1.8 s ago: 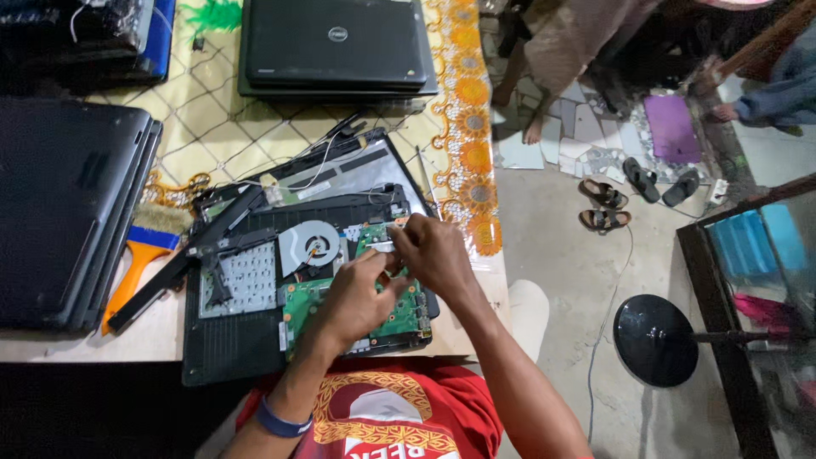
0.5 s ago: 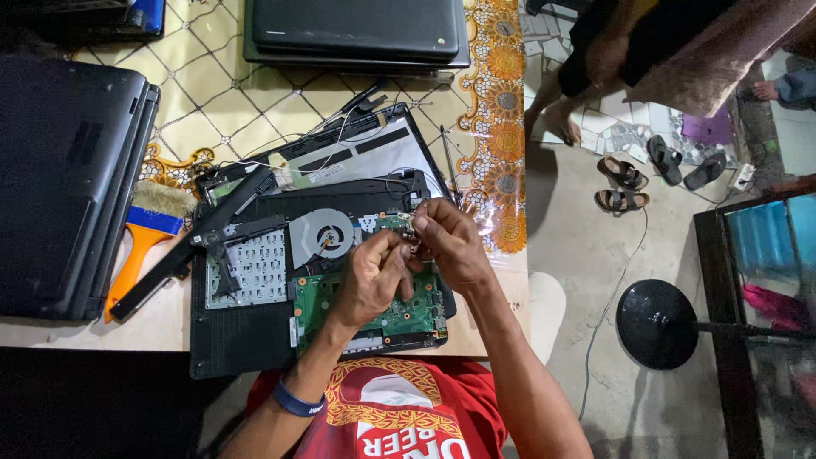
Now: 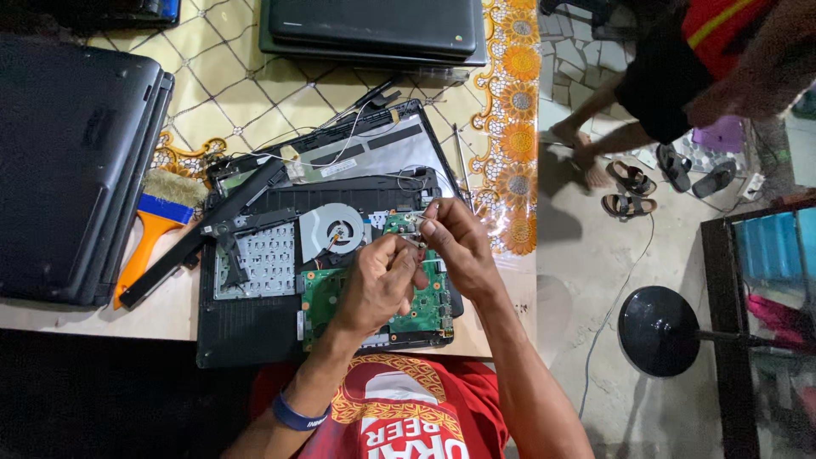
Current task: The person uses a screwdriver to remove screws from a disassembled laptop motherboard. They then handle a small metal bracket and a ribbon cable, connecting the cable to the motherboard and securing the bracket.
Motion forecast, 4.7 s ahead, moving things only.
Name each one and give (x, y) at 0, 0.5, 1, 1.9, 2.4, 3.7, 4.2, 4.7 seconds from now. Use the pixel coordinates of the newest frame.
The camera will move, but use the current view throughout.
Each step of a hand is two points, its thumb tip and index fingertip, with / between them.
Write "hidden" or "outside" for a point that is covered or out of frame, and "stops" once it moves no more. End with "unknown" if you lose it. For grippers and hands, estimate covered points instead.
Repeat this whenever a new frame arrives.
small metal hinge bracket: (413, 235) (420, 238) (410, 251) (418, 249) hidden (433, 191) (430, 188) (431, 195)
left hand: (411, 253)/(423, 266) (406, 257)/(429, 263) (403, 258)/(417, 279) (408, 262)/(399, 294) (422, 254)/(428, 281) (407, 214)/(405, 203) stops
right hand: (423, 222)/(423, 221) (437, 216)/(426, 221) (422, 242)/(410, 233) (424, 247)/(427, 253) (439, 253)/(430, 248) (445, 185)/(442, 195) stops

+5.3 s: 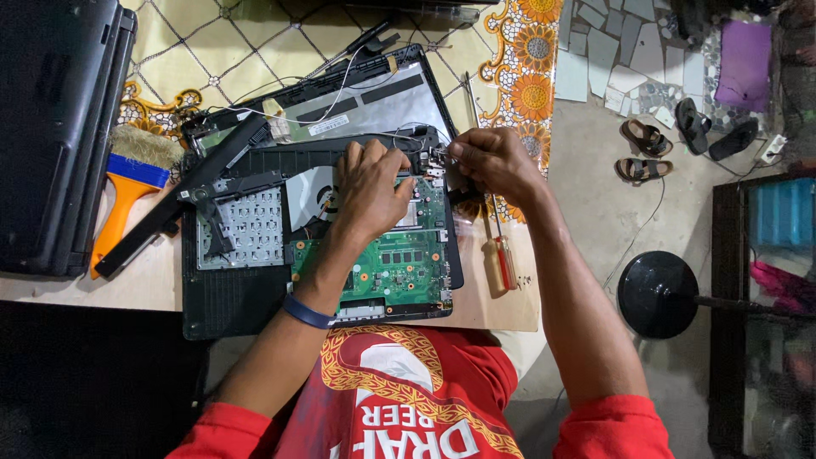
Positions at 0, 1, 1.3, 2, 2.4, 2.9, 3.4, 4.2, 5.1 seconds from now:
small metal hinge bracket: (439, 156) (450, 135) (487, 133) (433, 155) (428, 156) (426, 155) (427, 155) (428, 152) (433, 144)
left hand: (410, 184)/(405, 169) (409, 184)/(402, 170) (410, 183)/(404, 171) (407, 180)/(403, 171) (408, 181)/(402, 171) (404, 174)/(404, 167) (404, 156)/(377, 100) (392, 157)/(387, 135) (403, 159)/(399, 136)
right hand: (454, 147)/(450, 153) (470, 131)/(463, 140) (513, 126)/(500, 138) (451, 143)/(444, 155) (441, 145)/(436, 154) (436, 141)/(433, 153) (434, 138)/(440, 154) (442, 135)/(440, 147) (455, 153)/(443, 142)

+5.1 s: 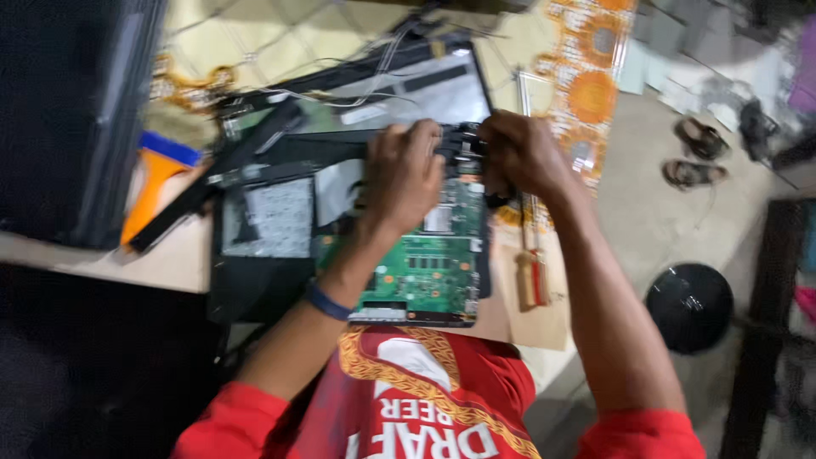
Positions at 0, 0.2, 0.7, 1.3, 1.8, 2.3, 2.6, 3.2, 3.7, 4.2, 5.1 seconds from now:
small metal hinge bracket: (471, 144) (468, 147) (470, 152) (509, 134) (537, 192) (528, 227) (516, 233) (497, 240) (459, 253) (407, 300) (369, 285)
left hand: (438, 160)/(437, 136) (440, 166)/(436, 138) (400, 171)/(398, 157) (207, 115)/(197, 71) (214, 125)/(216, 95) (215, 117)/(214, 102) (211, 115)/(215, 109) (226, 111)/(214, 86) (354, 222)/(364, 195) (400, 305)/(412, 283) (366, 280)/(385, 268)
right hand: (494, 157)/(482, 143) (491, 159)/(480, 142) (485, 155)/(473, 147) (518, 143)/(514, 139) (550, 189)/(546, 194) (539, 228)/(532, 228) (526, 239)/(524, 232) (510, 245)/(512, 230) (473, 263)/(475, 250) (433, 311)/(434, 278) (482, 281)/(476, 264)

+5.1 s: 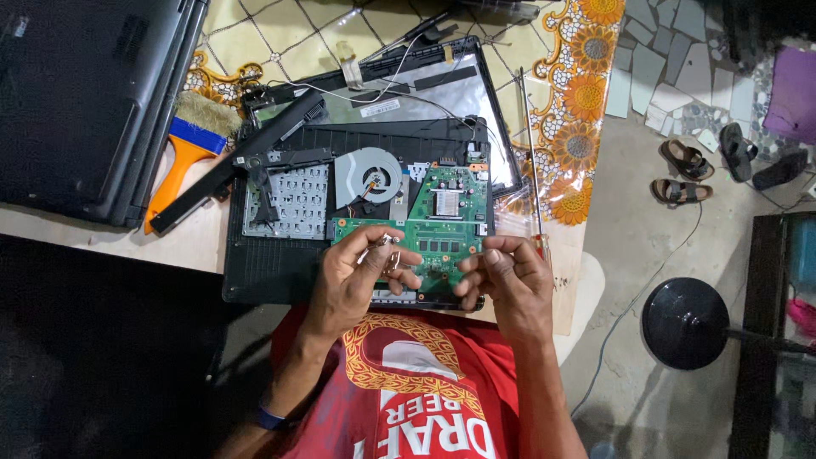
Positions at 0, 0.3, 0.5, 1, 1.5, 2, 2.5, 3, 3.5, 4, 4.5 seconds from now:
small metal hinge bracket: (389, 252) (390, 256) (390, 255) (406, 253) (415, 246) (442, 242) (451, 240) (508, 116) (482, 54) (469, 41) (468, 55)
left hand: (387, 246)/(404, 238) (389, 249)/(410, 245) (390, 249)/(415, 247) (397, 254)/(406, 226) (423, 248)/(414, 213) (450, 230)/(442, 218) (454, 189)/(445, 220) (459, 67)/(449, 70) (410, 22)/(406, 21) (441, 50)/(452, 43) (437, 51)/(450, 48)
right hand: (494, 257)/(488, 242) (474, 264)/(467, 256) (457, 273)/(448, 265) (419, 283)/(408, 266) (427, 265)/(420, 284) (447, 254)/(443, 275) (452, 243)/(439, 255) (514, 121)/(500, 132) (496, 69)/(484, 82) (481, 50)/(467, 71) (485, 69)/(483, 52)

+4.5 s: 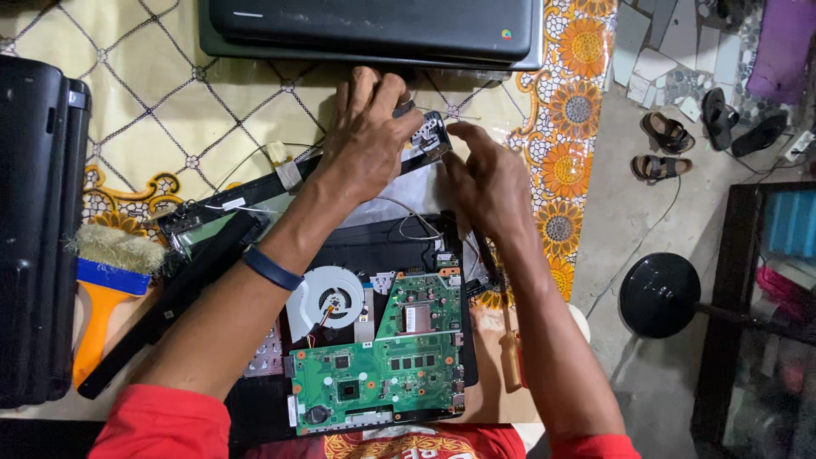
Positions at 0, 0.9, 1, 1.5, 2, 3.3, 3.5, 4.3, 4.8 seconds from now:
left hand: (391, 130)/(406, 127) (393, 111)/(412, 103) (388, 117)/(412, 111) (398, 137)/(406, 135) (410, 142)/(407, 128) (409, 143)/(413, 125) (388, 134)/(403, 103) (395, 138)/(389, 131) (394, 175)/(394, 151)
right hand: (450, 158)/(447, 132) (448, 141)/(433, 132) (447, 144)/(433, 133) (450, 154)/(427, 136) (441, 160)/(439, 140) (433, 163)/(428, 148) (442, 161)/(430, 146) (445, 160)/(426, 151) (453, 155)/(429, 143)

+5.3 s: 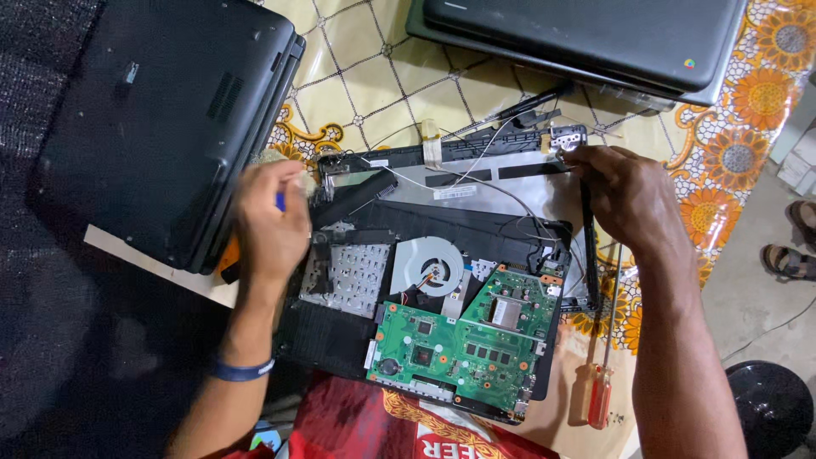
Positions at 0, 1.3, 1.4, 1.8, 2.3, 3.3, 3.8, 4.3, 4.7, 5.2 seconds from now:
small metal hinge bracket: (567, 142) (545, 178) (530, 181) (572, 131) (581, 133) (582, 134) (581, 139) (586, 140) hidden hidden
left hand: (298, 180)/(305, 169) (553, 191)/(553, 153) (529, 187)/(540, 162) (571, 116)/(585, 107) (587, 103)/(588, 101) (590, 98)/(590, 100) (593, 106)/(592, 108) (597, 104)/(598, 106) (600, 104)/(597, 106) (586, 109)/(605, 93)
right hand: (586, 171)/(567, 154) (546, 191)/(545, 187) (532, 208)/(528, 199) (594, 179)/(588, 171) (580, 169)/(585, 151) (583, 160)/(583, 157) (580, 162)/(581, 158) (581, 164)/(578, 159) (584, 161)/(582, 159) (588, 160)/(580, 166)

